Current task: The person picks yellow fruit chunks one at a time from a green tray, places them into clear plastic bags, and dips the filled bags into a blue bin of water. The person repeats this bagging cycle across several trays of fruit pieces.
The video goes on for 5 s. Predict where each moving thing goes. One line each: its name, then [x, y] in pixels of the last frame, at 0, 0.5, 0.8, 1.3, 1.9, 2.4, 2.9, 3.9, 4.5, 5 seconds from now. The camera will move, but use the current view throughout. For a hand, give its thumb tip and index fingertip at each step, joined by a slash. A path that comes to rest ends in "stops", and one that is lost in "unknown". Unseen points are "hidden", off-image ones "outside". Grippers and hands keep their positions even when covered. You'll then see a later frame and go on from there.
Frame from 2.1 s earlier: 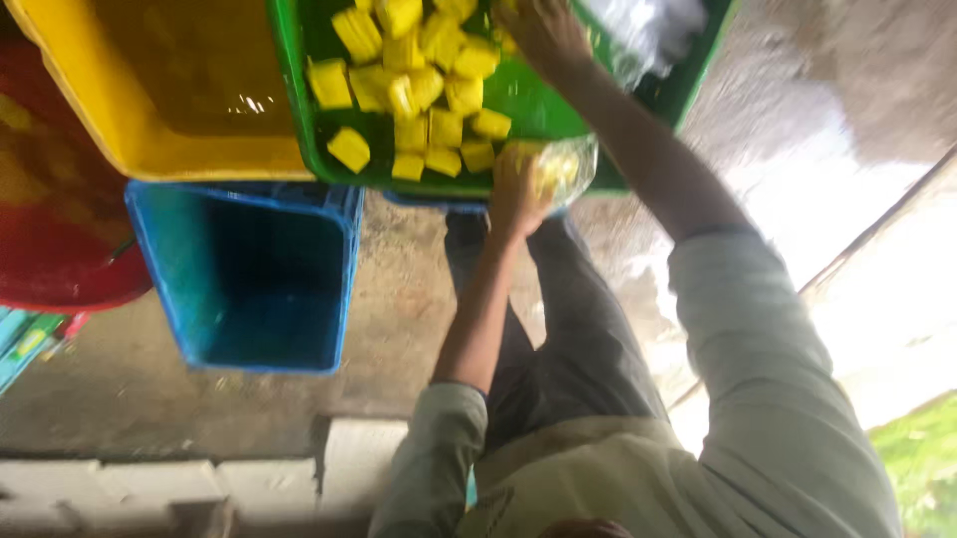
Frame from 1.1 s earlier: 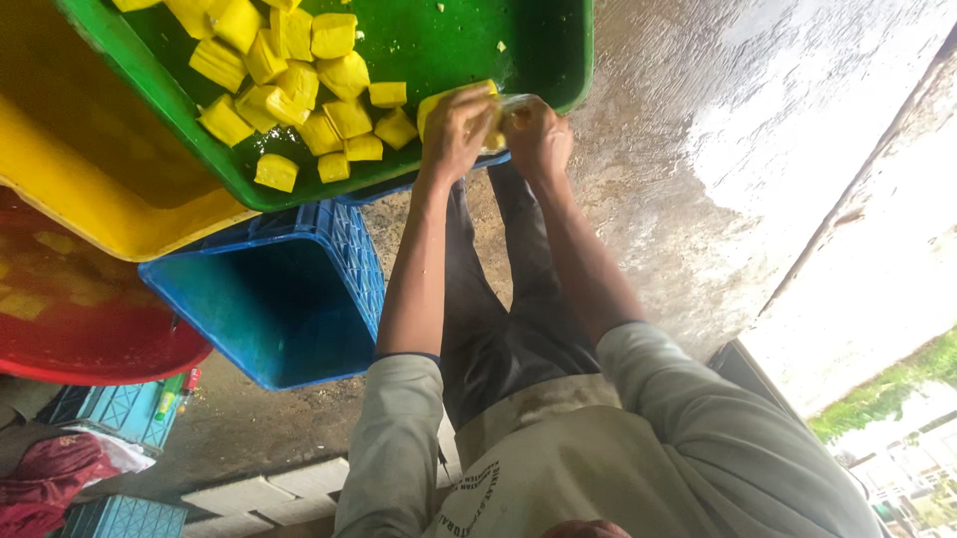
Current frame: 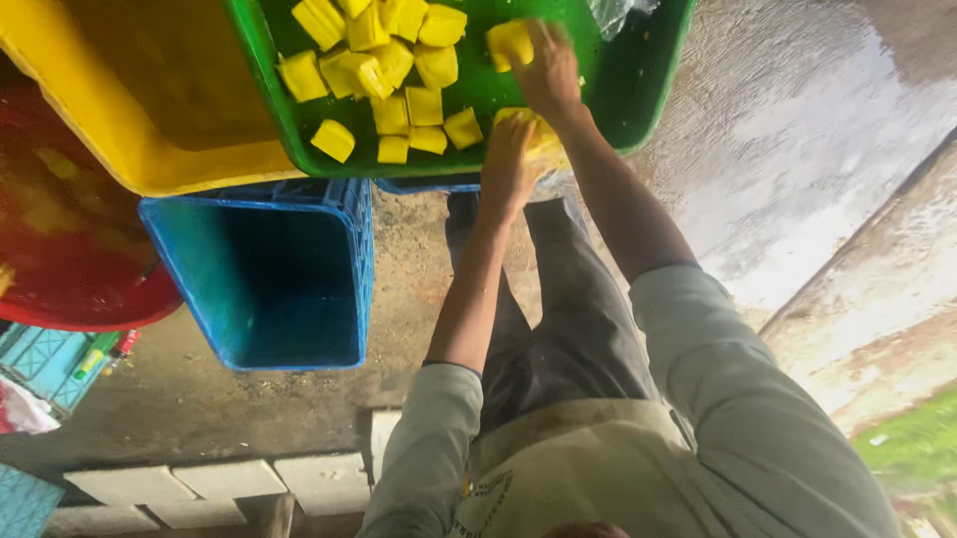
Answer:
clear plastic bag: [535, 138] [541, 142] [540, 142] [538, 144] [536, 143] [542, 152] [538, 45] [575, 60] stops
clear plastic bag: hidden hidden hidden hidden hidden hidden hidden [686, 116] [558, 201] [489, 207]
yellow fruit chunk: [510, 43] [521, 30] [523, 28] [602, 175] hidden hidden hidden hidden hidden hidden
left hand: [547, 157]/[530, 107] [525, 185]/[496, 145] [523, 186]/[507, 142] [529, 149]/[522, 154] [526, 163]/[523, 142] [554, 155]/[544, 121] [550, 73]/[539, 52] [657, 104]/outside [544, 218]/[501, 195] [469, 243]/[459, 218]
right hand: [492, 58]/[511, 21] [426, 66]/[460, 37] [502, 39]/outside [597, 179]/[591, 153] [554, 168]/[572, 145] [573, 170]/[570, 155] outside [688, 91]/[684, 74] [626, 157]/[623, 158] [519, 215]/[521, 212]

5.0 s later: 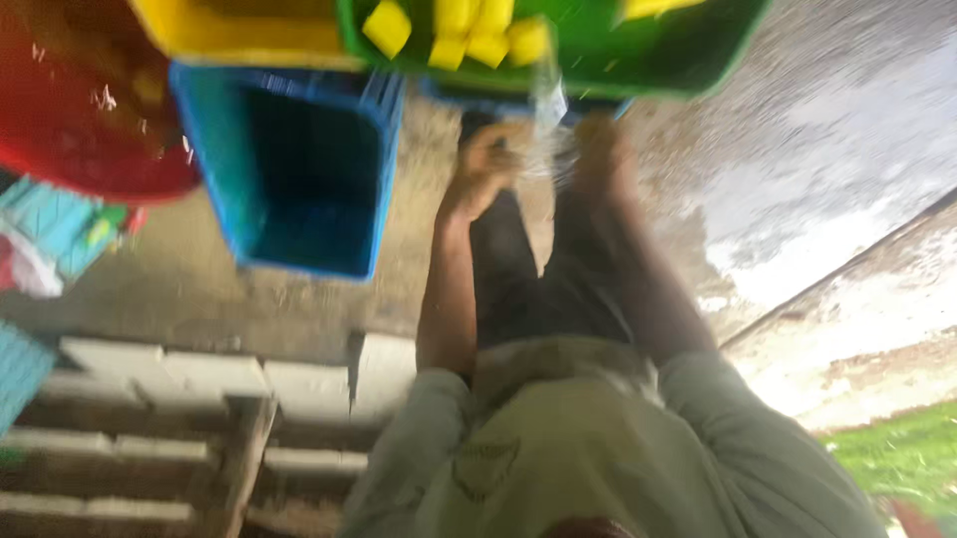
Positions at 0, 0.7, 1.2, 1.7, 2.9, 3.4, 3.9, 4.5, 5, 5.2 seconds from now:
clear plastic bag: [541, 134] [479, 165] [462, 141] [406, 171] [562, 38] [552, 42] [549, 69] [561, 58] [581, 48] [568, 46]
yellow fruit chunk: [528, 40] [528, 40] [528, 40] [585, 31] [652, 88] hidden hidden hidden hidden hidden
left hand: [512, 169]/[507, 140] [439, 147]/[424, 122] [443, 147]/[430, 128] [397, 182]/[385, 171] [543, 43]/[536, 23] [554, 66]/[554, 40] [552, 59]/[547, 30] [554, 69]/[563, 38] [566, 70]/[560, 36] [560, 63]/[564, 23]
right hand: [570, 148]/[573, 146] [508, 162]/[509, 124] [487, 126]/[503, 107] [548, 25]/[595, 8] [627, 84]/[620, 71] [551, 88]/[551, 76] [568, 34]/[573, 18] [574, 76]/[564, 62] unknown

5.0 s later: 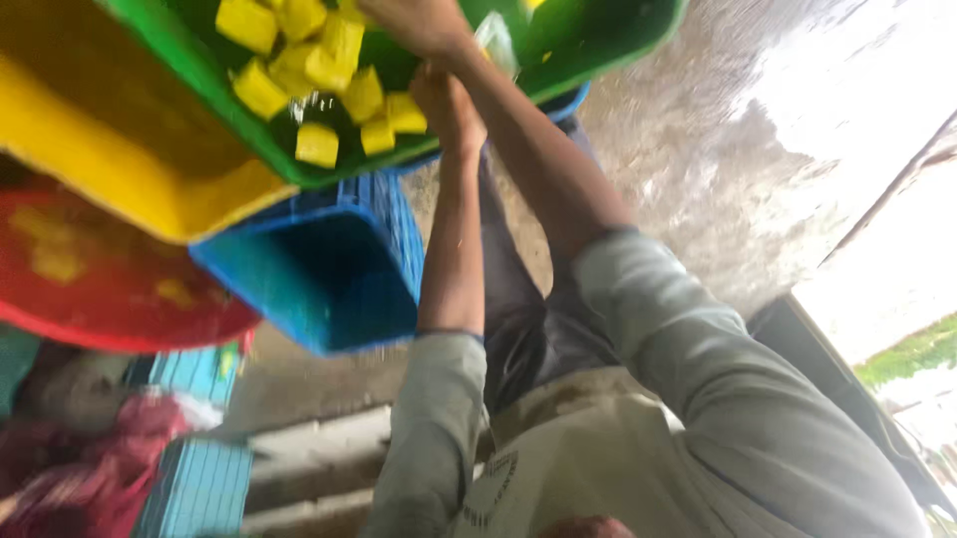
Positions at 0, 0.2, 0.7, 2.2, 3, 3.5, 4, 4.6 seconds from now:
clear plastic bag: [493, 52] [480, 57] [484, 76] [379, 209] [365, 212] [368, 212] [476, 91] [453, 89]
yellow fruit chunk: [405, 112] [405, 112] [405, 112] [405, 112] [411, 20] [443, 7] outside hidden
left hand: [491, 80]/[466, 54] [481, 77]/[463, 40] [488, 48]/[477, 18] [397, 189]/[406, 172] [369, 203]/[379, 189] [372, 206]/[383, 196] [482, 94]/[478, 63] [432, 123]/[425, 99]

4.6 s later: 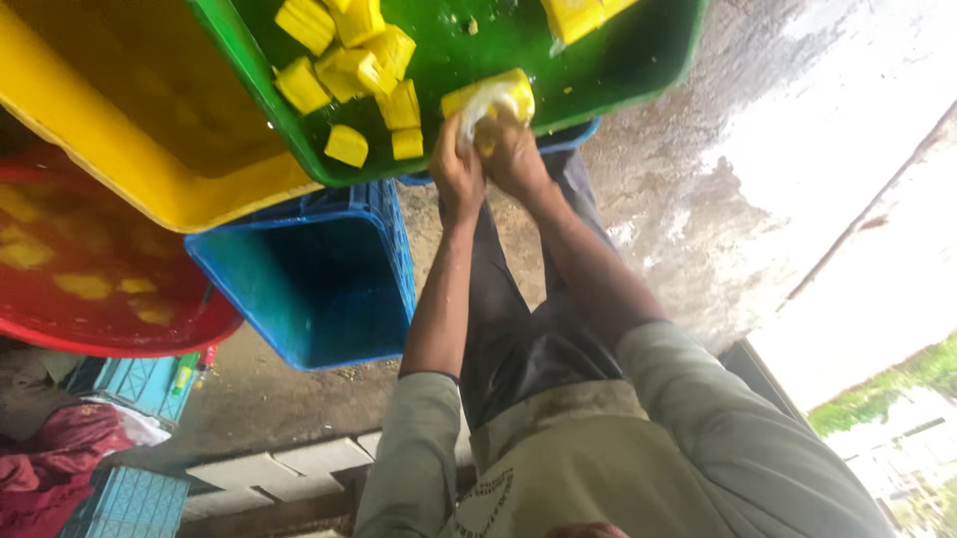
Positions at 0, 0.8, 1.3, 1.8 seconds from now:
yellow fruit chunk: hidden [417, 36] outside [473, 8]
left hand: [464, 137]/[460, 113] [497, 122]/[472, 95] [505, 124]/[480, 98] [494, 129]/[478, 100]
right hand: [471, 145]/[477, 123] [405, 24]/[424, 3] [353, 18]/outside [471, 33]/outside

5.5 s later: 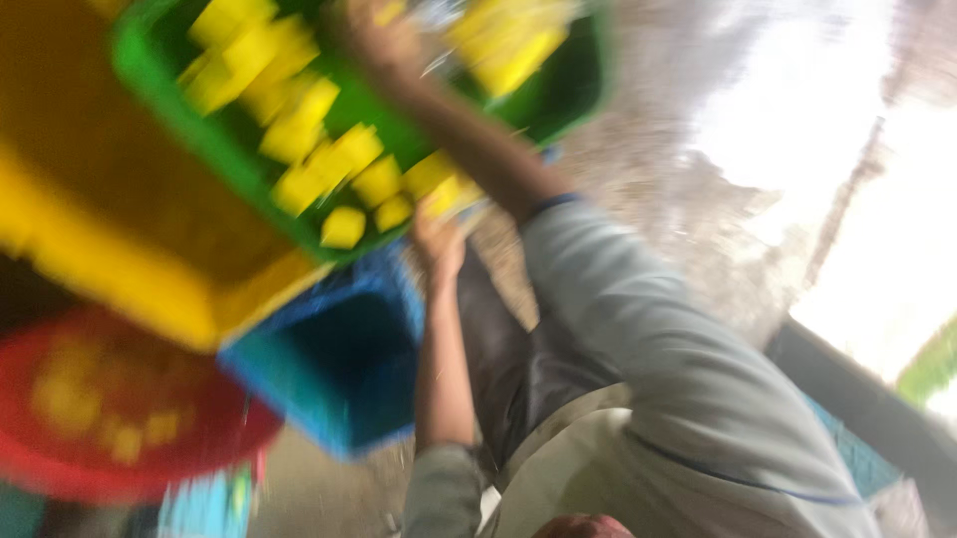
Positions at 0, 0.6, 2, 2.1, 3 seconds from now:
clear plastic bag: [508, 37] [508, 37] [508, 37] [508, 37] [430, 241]
clear plastic bag: [444, 187] [455, 163] [448, 123] [440, 125] [421, 314]
left hand: [451, 218]/[436, 196] [447, 187]/[445, 185] [448, 139]/[439, 93] [464, 147]/[453, 102] [470, 320]/[450, 319]

